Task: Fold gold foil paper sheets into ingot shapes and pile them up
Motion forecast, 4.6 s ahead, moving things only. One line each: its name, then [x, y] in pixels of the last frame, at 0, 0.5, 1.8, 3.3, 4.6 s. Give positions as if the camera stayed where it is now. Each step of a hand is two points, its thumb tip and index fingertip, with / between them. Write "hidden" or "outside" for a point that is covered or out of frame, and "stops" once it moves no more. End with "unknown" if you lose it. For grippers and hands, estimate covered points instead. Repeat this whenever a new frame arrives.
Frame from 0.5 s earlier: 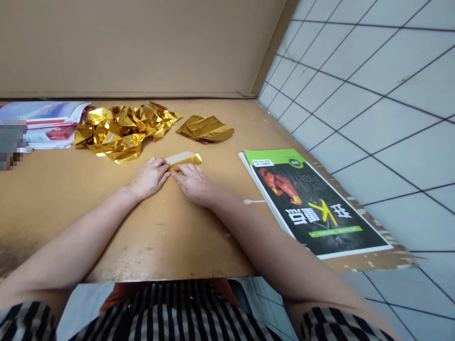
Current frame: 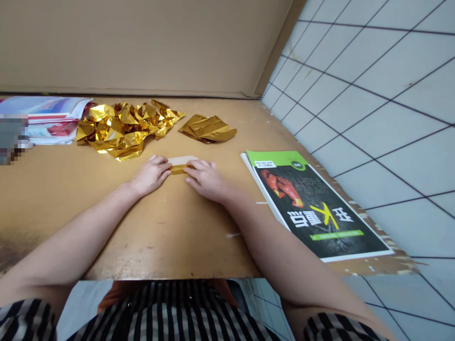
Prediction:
left hand: [169, 171]/[173, 169] [171, 172]/[173, 170] [165, 174]/[170, 176] [167, 174]/[172, 175] [171, 180]/[176, 178]
right hand: [185, 177]/[178, 172] [199, 171]/[192, 171] [169, 190]/[165, 177] [166, 191]/[163, 177] [190, 179]/[181, 179]

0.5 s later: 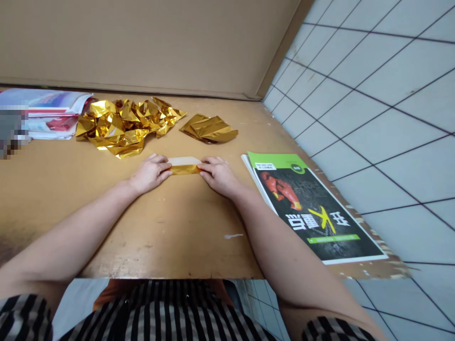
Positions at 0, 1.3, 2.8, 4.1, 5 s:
right hand: [199, 171]/[192, 170] [169, 189]/[165, 176] [166, 190]/[163, 176] [190, 179]/[181, 178] [186, 170]/[186, 170]

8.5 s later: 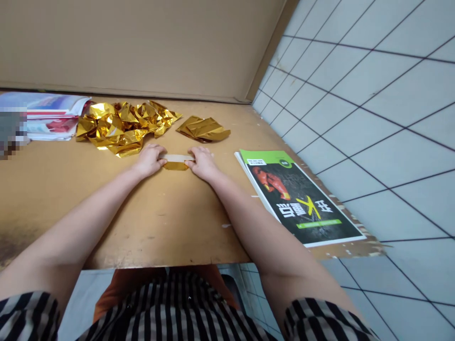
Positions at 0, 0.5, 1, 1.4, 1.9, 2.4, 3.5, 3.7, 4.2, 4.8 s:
left hand: [164, 160]/[167, 155] [166, 156]/[169, 151] [167, 157]/[170, 151] [167, 156]/[169, 152] [166, 157]/[169, 152] [166, 157]/[169, 151] [186, 171]/[189, 167] [187, 172]/[188, 169] [186, 173]/[187, 169] [171, 162]/[177, 158]

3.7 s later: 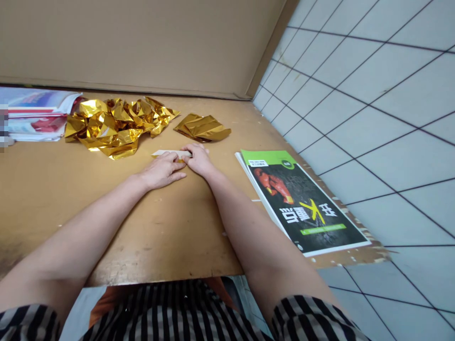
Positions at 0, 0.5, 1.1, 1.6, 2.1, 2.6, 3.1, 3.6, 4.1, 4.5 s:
left hand: [185, 175]/[186, 170] [184, 175]/[185, 171] [167, 164]/[174, 159] [162, 161]/[164, 159] [164, 163]/[164, 159] [164, 164]/[165, 160] [164, 164]/[165, 162] [178, 171]/[176, 167] [184, 183]/[183, 166] [180, 174]/[180, 165]

